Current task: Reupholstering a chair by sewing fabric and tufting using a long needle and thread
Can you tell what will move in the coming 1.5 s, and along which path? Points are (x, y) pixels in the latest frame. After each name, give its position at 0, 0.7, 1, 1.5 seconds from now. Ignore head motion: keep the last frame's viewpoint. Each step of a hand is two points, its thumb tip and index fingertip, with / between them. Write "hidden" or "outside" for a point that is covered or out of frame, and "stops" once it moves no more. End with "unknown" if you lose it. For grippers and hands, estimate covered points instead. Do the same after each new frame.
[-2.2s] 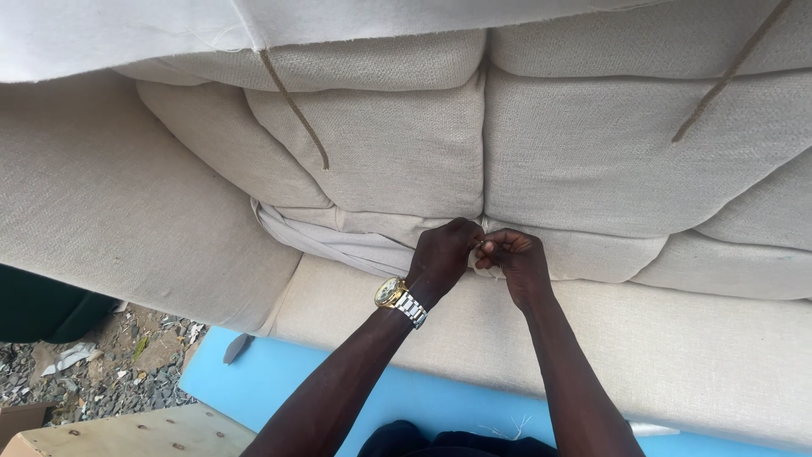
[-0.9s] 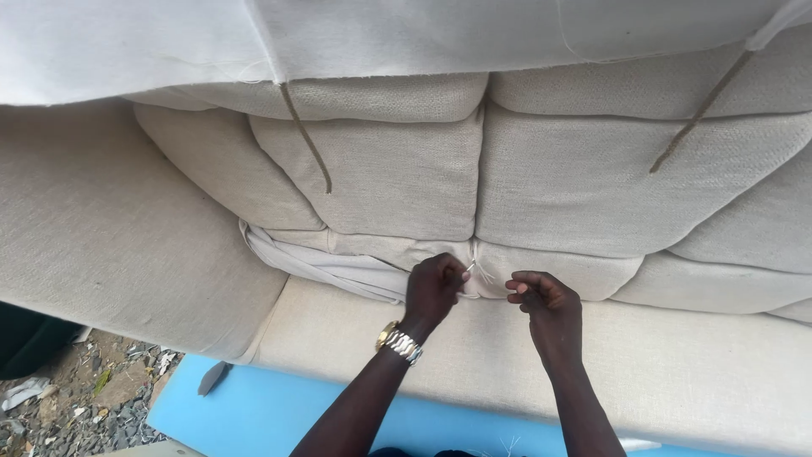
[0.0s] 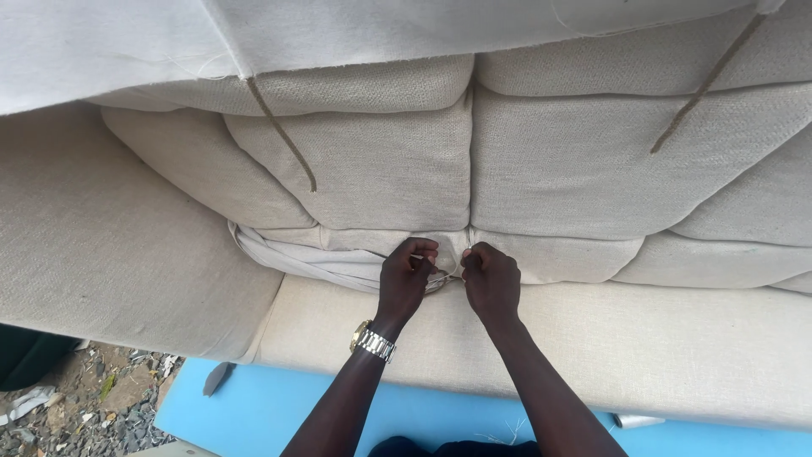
left hand: (431, 258)/(437, 247) (427, 355)/(434, 348) (448, 378)/(453, 375) outside
right hand: (467, 252)/(462, 265) (539, 314)/(530, 311) (515, 424)/(512, 423) outside

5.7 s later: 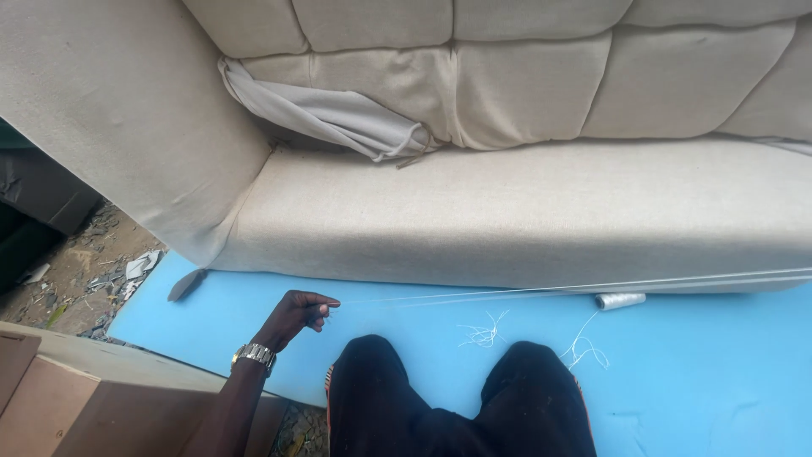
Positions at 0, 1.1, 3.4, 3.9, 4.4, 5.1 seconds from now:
long loose white thread: (558, 288) (464, 98) outside outside outside outside
left hand: (327, 309)/(336, 304) (461, 91)/(469, 99) outside outside outside outside
right hand: (758, 425)/(758, 424) (478, 95)/(476, 100) unknown

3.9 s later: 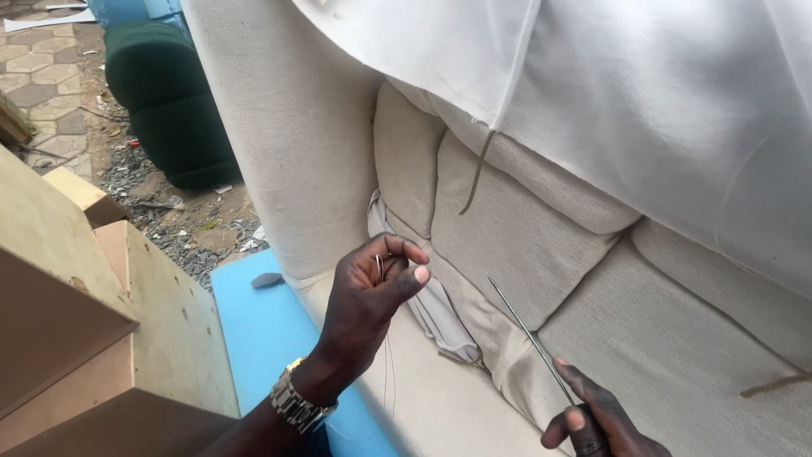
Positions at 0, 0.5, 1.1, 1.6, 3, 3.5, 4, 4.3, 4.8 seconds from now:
long metal upholstery needle: (539, 352) (532, 275) (523, 181) (492, 201) hidden (434, 203) (412, 182) (416, 179) (420, 179)
long loose white thread: (388, 368) (366, 279) (349, 212) (349, 242) (318, 221) (321, 227) (325, 229) (330, 226) (327, 220)
left hand: (425, 267)/(422, 259) (448, 133)/(406, 145) (449, 142)/(421, 158) (437, 121)/(429, 137) (432, 108)/(412, 127) (437, 120)/(406, 138) (436, 117)/(414, 139) (437, 120)/(414, 141) (433, 122)/(406, 141)

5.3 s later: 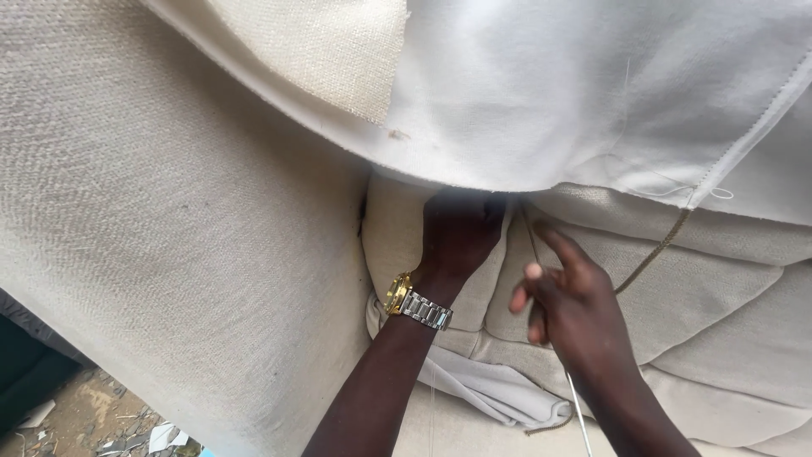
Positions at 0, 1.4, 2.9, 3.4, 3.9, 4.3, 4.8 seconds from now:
long metal upholstery needle: (548, 311) (447, 302) (470, 301) (445, 352) (434, 310) (513, 263) (509, 280)
long loose white thread: (433, 406) (429, 389) hidden hidden hidden hidden hidden
left hand: (491, 197)/(474, 230) (453, 229)/(458, 242) (469, 341)/(479, 359) outside (363, 346)/(387, 374) (525, 287)/(520, 309) (542, 302)/(522, 332)
right hand: (535, 266)/(528, 245) (480, 254)/(468, 263) (508, 246)/(491, 253) (505, 249)/(502, 254) (514, 249)/(519, 254) (515, 231)/(507, 237) (506, 255)/(520, 242)

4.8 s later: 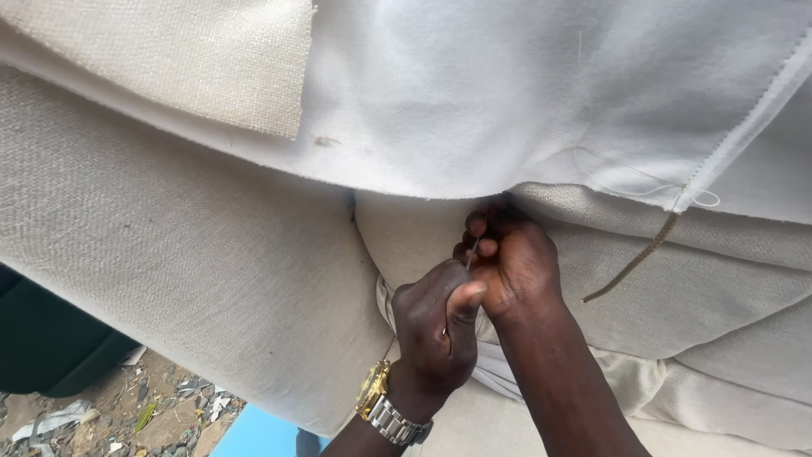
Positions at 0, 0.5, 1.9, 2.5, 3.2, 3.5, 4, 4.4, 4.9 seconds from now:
long metal upholstery needle: (469, 260) (494, 263) (518, 303) hidden hidden (492, 290) (492, 274) (517, 300) (585, 227)
long loose white thread: hidden hidden (379, 326) (366, 308) (359, 348) (349, 352) (354, 318) (348, 321) (339, 322)
left hand: (468, 289)/(464, 316) (500, 338)/(478, 296) (523, 29)/(512, 13) (488, 16)/(481, 25) (491, 10)/(443, 56) (487, 1)/(471, 34) (490, 15)/(490, 4) (488, 13)/(473, 33) (475, 22)/(446, 58)
right hand: (486, 231)/(498, 217) (504, 194)/(502, 201) (508, 410)/(527, 333) (507, 238)/(510, 220) (500, 218)/(504, 199) (471, 343)/(501, 297) (472, 317)/(497, 280) (512, 386)/(525, 308) (608, 245)/(560, 209)

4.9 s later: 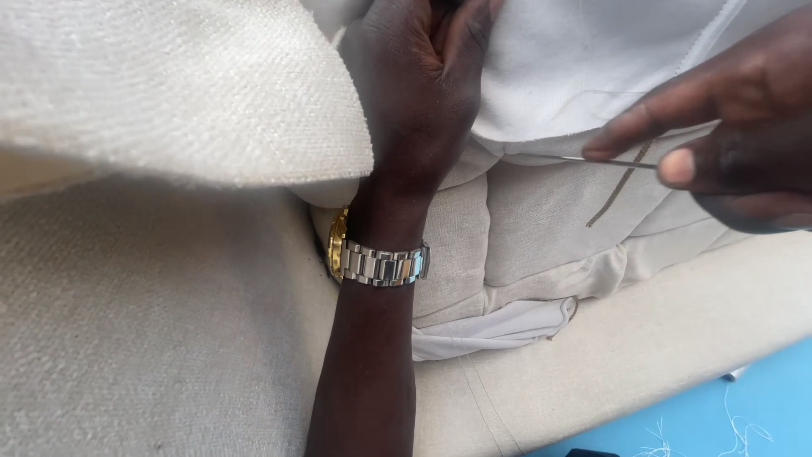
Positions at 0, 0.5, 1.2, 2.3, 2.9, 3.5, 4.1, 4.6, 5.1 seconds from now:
long metal upholstery needle: (622, 163) (588, 192) (572, 222) hidden (547, 180) (555, 296) (593, 311) (601, 309) (594, 300)
long loose white thread: (482, 400) (516, 424) (518, 440) hidden hidden (535, 340) (579, 328) (616, 320) (623, 316)
left hand: outside/(446, 41) outside/(480, 12) outside/(481, 18) outside outside (520, 290)/(509, 256) (589, 321)/(582, 313) (623, 320)/(613, 330) (635, 309)/(629, 322)
right hand: (662, 168)/(579, 158) (602, 205)/(547, 183) (548, 200)/(531, 223) (523, 146)/(503, 178) (556, 223)/(548, 156) (561, 305)/(559, 305) (596, 330)/(579, 311) (609, 314)/(600, 313) (597, 315)/(575, 304)

